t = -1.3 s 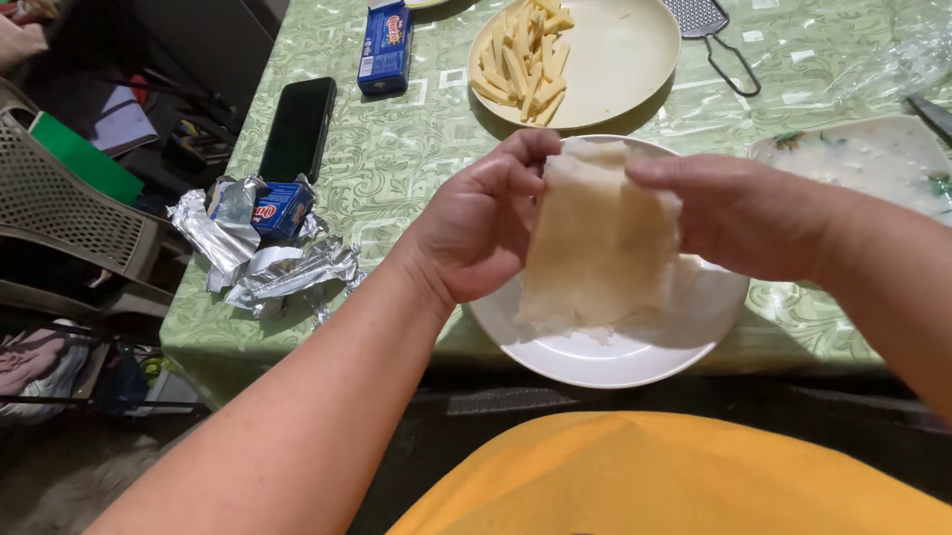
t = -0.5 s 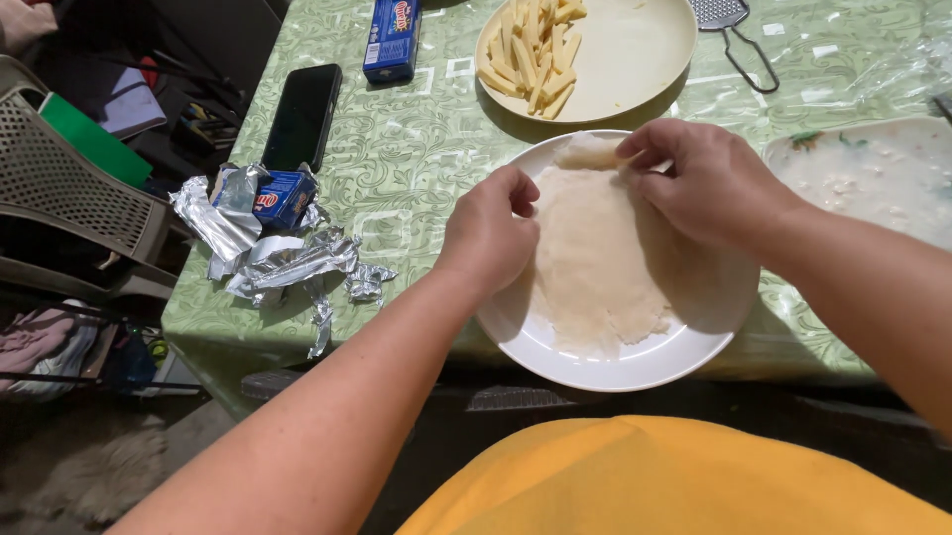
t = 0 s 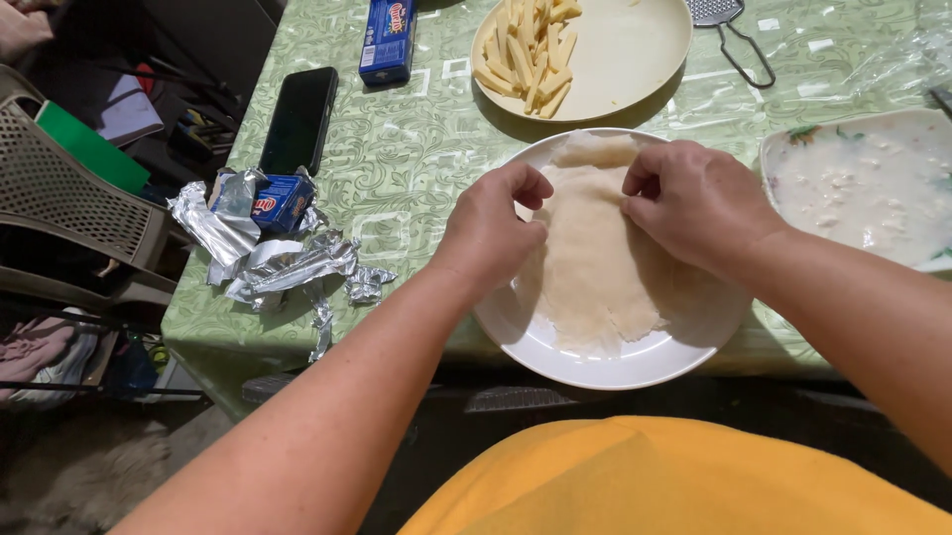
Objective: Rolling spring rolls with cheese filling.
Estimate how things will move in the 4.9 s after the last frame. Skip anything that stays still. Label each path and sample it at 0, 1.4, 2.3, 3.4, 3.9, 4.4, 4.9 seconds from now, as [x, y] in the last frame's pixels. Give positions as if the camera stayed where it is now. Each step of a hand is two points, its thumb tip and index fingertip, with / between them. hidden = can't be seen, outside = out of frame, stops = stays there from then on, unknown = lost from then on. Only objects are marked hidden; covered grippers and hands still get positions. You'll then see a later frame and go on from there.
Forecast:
stack of spring roll wrappers: [599, 250] [589, 252] [588, 272] [616, 238] stops
pale yellow plate of cheese sticks: [582, 45] [582, 45] [582, 45] [461, 100] [436, 125] [408, 160] [415, 166]
left hand: [536, 226]/[541, 196] [574, 179]/[570, 181] [551, 158]/[538, 163] [430, 177]/[423, 200] [465, 227]/[458, 213] [413, 253]/[412, 247] [384, 211]/[383, 204]
right hand: [628, 204]/[638, 192] [608, 232]/[612, 239] [584, 211]/[590, 189] [630, 228]/[631, 187] [637, 240]/[632, 189] [638, 236]/[640, 190] [640, 233]/[647, 196]

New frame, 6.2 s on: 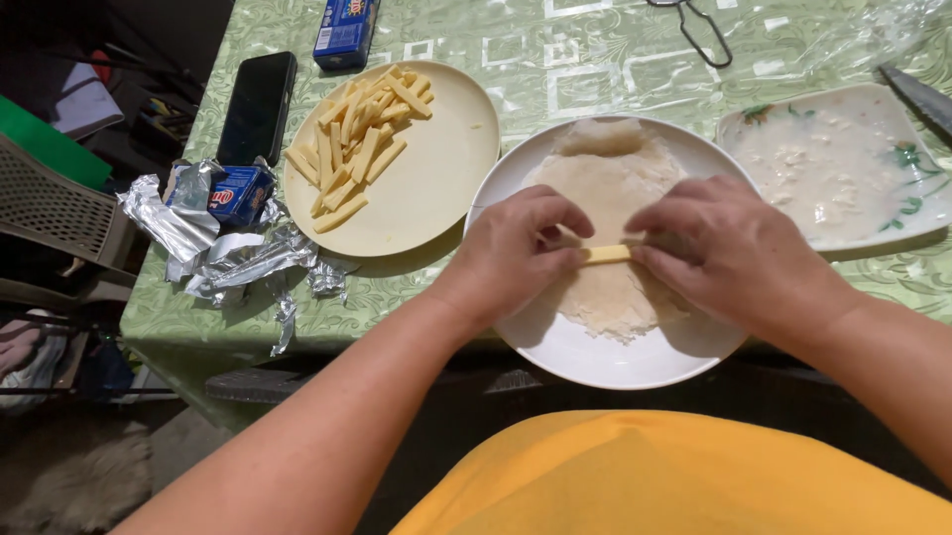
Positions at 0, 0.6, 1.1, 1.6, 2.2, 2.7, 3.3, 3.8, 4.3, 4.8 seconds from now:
single spring roll wrapper: hidden hidden hidden [605, 274] [601, 255] [604, 230] [597, 237] [588, 238] [597, 244] [596, 248]
cheese stick: [605, 254] [600, 253] [598, 257] [593, 258] [611, 253] [626, 250] hidden hidden hidden hidden
left hand: [584, 256]/[585, 241] [573, 311]/[587, 260] [566, 303]/[582, 254] [557, 287]/[589, 245] [585, 296]/[586, 268] [578, 233]/[573, 225] [580, 232]/[573, 215] [557, 222]/[564, 213] [578, 266]/[569, 257] [582, 281]/[575, 261]
right hand: [633, 260]/[638, 235] [625, 284]/[634, 268] [627, 306]/[638, 281] [624, 273]/[630, 276] [623, 248]/[623, 257] [619, 288]/[645, 237] [604, 278]/[622, 257] [613, 262]/[615, 243] [622, 267]/[620, 245] [612, 276]/[613, 247]

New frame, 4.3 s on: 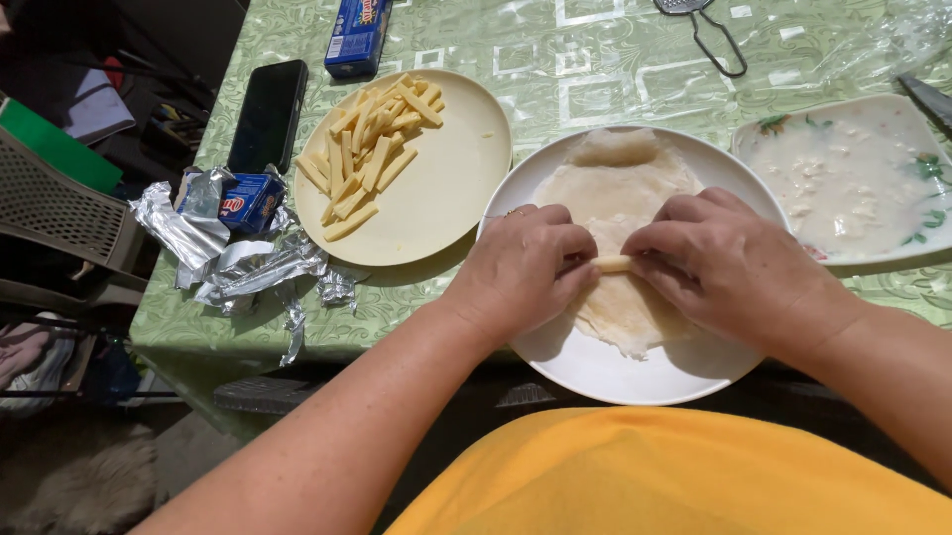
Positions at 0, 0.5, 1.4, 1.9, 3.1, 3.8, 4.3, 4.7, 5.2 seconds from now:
single spring roll wrapper: [611, 250] [611, 254] [633, 241] [627, 240] [624, 238] [616, 241] stops
right hand: [637, 273]/[635, 251] [627, 282]/[627, 253] [786, 215]/[816, 159] [781, 190]/[796, 142] [720, 185]/[730, 124] [630, 223]/[623, 175] [637, 274]/[627, 218] [628, 270]/[634, 249] [639, 260]/[640, 238]

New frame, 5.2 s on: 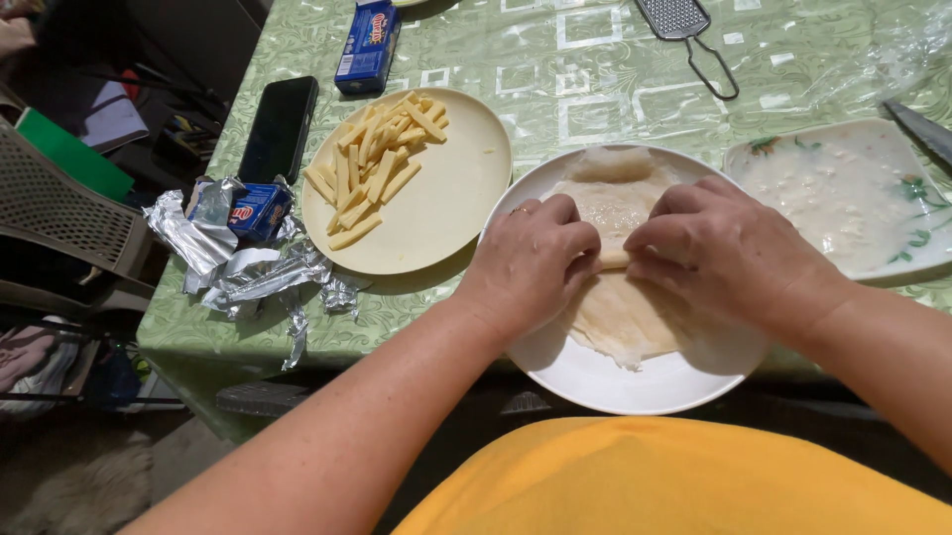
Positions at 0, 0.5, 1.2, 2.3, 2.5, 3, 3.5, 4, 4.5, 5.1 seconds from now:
single spring roll wrapper: [613, 250] [612, 236] [604, 219] [580, 167] [586, 173] [604, 130] [668, 146] [688, 160] [609, 192] [562, 197]
left hand: [592, 267]/[585, 258] [593, 259]/[586, 246] [586, 236]/[583, 225] [567, 122]/[575, 142] [502, 106]/[562, 113] [559, 102]/[650, 107] [675, 182]/[678, 120] [674, 196]/[693, 131] [625, 190]/[601, 174] [525, 133]/[583, 150]
right hand: [638, 268]/[639, 248] [632, 257]/[637, 238] [624, 239]/[628, 215] [611, 203]/[600, 190] [595, 168]/[581, 172] [640, 85]/[573, 109] [738, 42]/[682, 69] [777, 50]/outside [646, 142]/[617, 158] [563, 197]/[543, 188]

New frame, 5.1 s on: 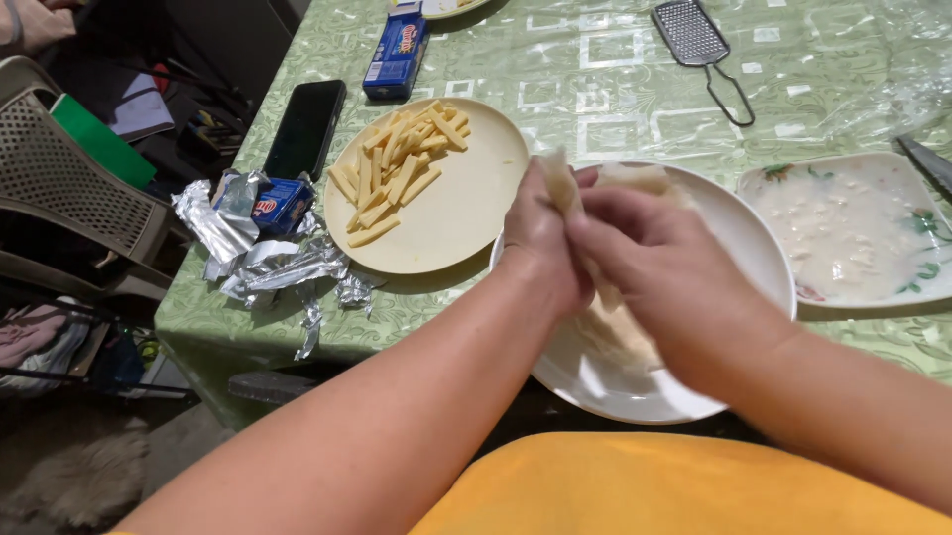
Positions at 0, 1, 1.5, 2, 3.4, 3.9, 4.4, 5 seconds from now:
single spring roll wrapper: [576, 220] [541, 204] [467, 234] [470, 229] [460, 235] stops
left hand: [543, 154]/[599, 174] [555, 221]/[543, 192] [473, 248]/[468, 220] [470, 241]/[467, 218] [433, 163]/[425, 162] [638, 281]/[631, 277] [625, 293]/[625, 288] [593, 298]/[597, 292]
right hand: [577, 221]/[557, 210] [724, 111]/[688, 145] [676, 164]/[655, 174] [676, 166]/[656, 174] [689, 214]/[679, 218] [715, 257]/[701, 235] [794, 250]/[835, 204] [790, 198]/[777, 175]

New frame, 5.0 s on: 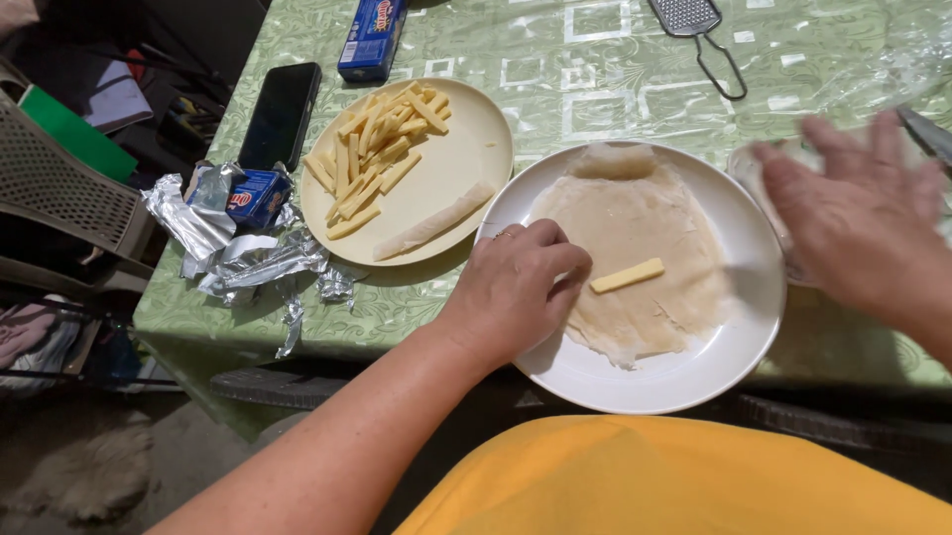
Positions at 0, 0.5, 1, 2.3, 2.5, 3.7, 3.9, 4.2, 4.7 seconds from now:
left hand: [573, 283]/[577, 276] [573, 281]/[580, 272] [571, 282]/[568, 278] [559, 287]/[581, 279] [550, 285]/[574, 277] stops
right hand: [771, 171]/[759, 148] [605, 243]/[600, 179] [592, 236]/[590, 215] [785, 274]/[795, 206] [834, 241]/[826, 193] [602, 255]/[594, 193] [627, 247]/[624, 181] [599, 278]/[595, 203] unknown

